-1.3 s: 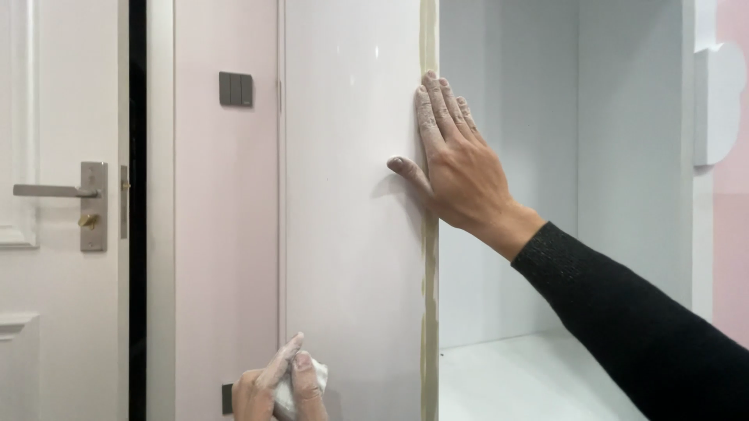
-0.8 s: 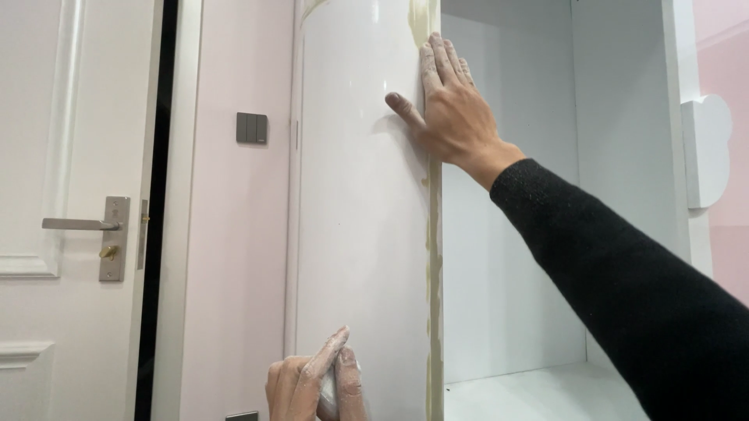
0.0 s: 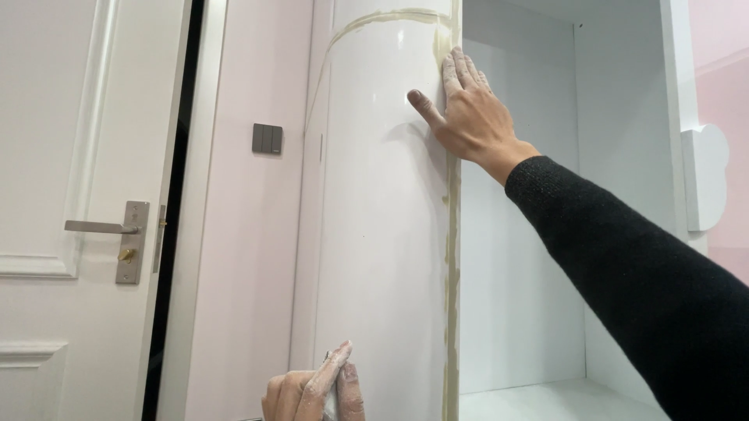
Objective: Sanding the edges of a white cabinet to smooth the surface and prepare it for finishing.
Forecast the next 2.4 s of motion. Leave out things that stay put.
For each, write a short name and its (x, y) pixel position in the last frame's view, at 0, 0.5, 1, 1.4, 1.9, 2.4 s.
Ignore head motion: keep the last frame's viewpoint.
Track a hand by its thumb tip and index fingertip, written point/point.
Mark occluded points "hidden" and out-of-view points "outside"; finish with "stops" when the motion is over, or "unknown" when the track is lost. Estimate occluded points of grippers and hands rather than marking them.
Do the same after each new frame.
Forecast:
small white sanding block: (331, 400) (338, 398) outside outside outside outside
left hand: (337, 362)/(345, 348) (346, 356)/(353, 345) (329, 390)/(331, 360) outside outside outside
right hand: (410, 95)/(449, 55) (428, 238)/(449, 169) outside/(449, 386) outside outside outside

